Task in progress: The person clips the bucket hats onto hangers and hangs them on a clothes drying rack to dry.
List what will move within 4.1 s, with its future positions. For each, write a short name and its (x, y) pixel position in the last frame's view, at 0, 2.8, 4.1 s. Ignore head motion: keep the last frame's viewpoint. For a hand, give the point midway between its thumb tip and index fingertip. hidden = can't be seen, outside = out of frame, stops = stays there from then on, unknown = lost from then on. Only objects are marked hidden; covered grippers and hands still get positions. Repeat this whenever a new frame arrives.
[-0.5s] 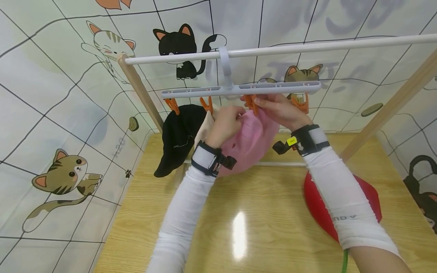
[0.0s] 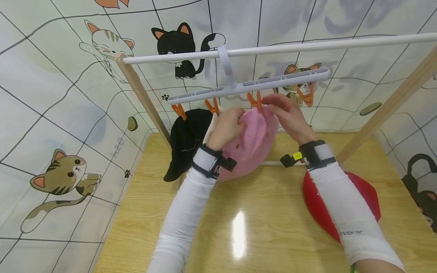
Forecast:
red bucket hat: (335, 203) (345, 204) (346, 193)
left hand: (247, 121) (221, 190) (241, 206)
right hand: (268, 102) (376, 186) (364, 173)

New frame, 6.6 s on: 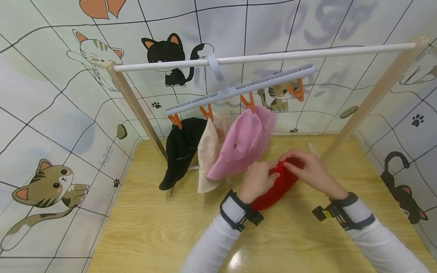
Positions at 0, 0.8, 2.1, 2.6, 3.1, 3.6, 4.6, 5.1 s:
red bucket hat: (279, 184) (280, 181) (280, 172) (279, 160) (278, 157) (278, 158) (278, 153) (278, 152)
pale blue hanger with orange clips: (238, 90) (238, 90) (232, 94) (228, 96) stops
left hand: (280, 173) (279, 166) (279, 154) (279, 143) (281, 138) (282, 135) (282, 132) (282, 139)
right hand: (284, 163) (311, 114) (290, 96) (286, 104) (285, 106) (284, 107) (284, 106) (289, 103)

